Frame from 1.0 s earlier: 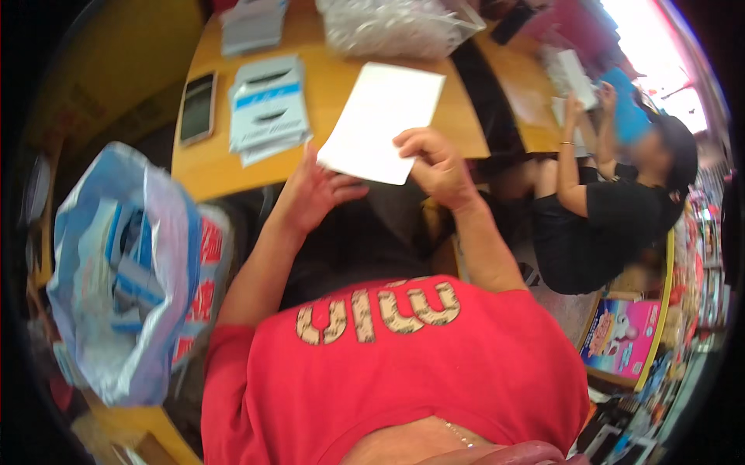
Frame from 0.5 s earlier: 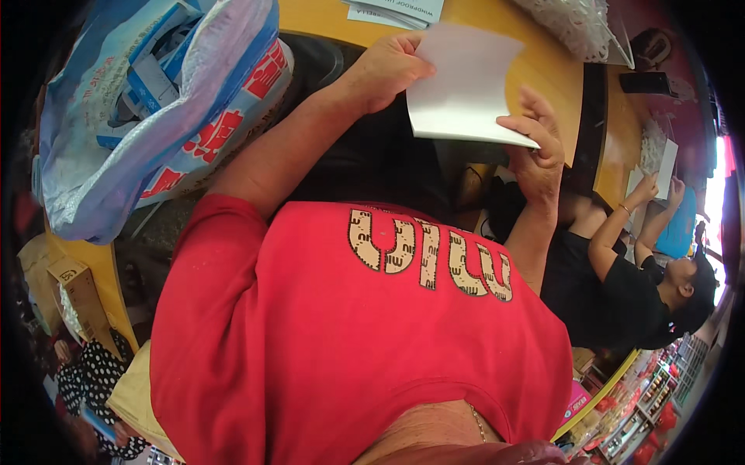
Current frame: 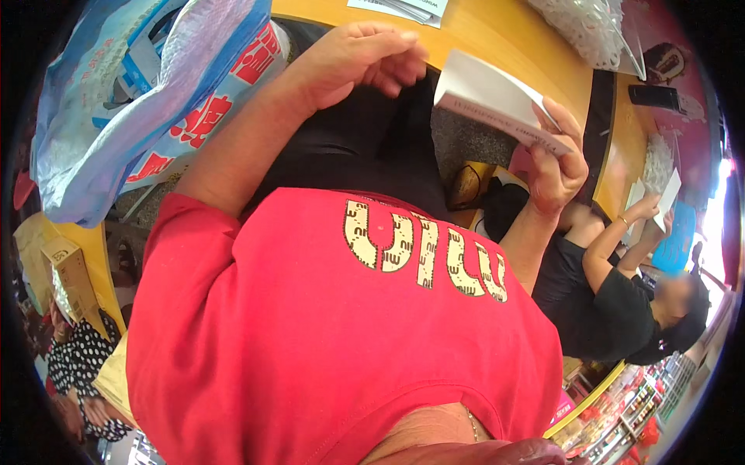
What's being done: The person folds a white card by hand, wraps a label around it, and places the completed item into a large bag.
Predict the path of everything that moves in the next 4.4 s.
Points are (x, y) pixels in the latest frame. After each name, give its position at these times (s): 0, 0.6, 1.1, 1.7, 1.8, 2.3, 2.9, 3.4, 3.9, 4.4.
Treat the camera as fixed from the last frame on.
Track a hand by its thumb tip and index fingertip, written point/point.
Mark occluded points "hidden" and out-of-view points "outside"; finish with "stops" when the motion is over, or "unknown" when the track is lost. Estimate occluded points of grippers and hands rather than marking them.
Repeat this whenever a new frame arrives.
white printed umbrella card: (495, 102) (499, 83) (491, 77) (500, 75) (498, 74) (498, 75) (490, 79) (487, 77) (481, 66) (476, 71)
left hand: (409, 34)/(427, 61) (457, 58)/(465, 67) (455, 58)/(459, 56) (448, 66)/(474, 51) (443, 68)/(470, 52) (448, 77)/(470, 63) (446, 66)/(458, 65) (442, 60)/(458, 60) (427, 41)/(449, 41) (439, 57)/(454, 52)
right hand: (531, 142)/(534, 136) (542, 119)/(542, 115) (531, 110)/(530, 106) (538, 103)/(535, 110) (538, 102)/(534, 108) (536, 99)/(533, 106) (532, 103)/(527, 105) (525, 102)/(521, 109) (541, 109)/(553, 101) (501, 87)/(518, 79)

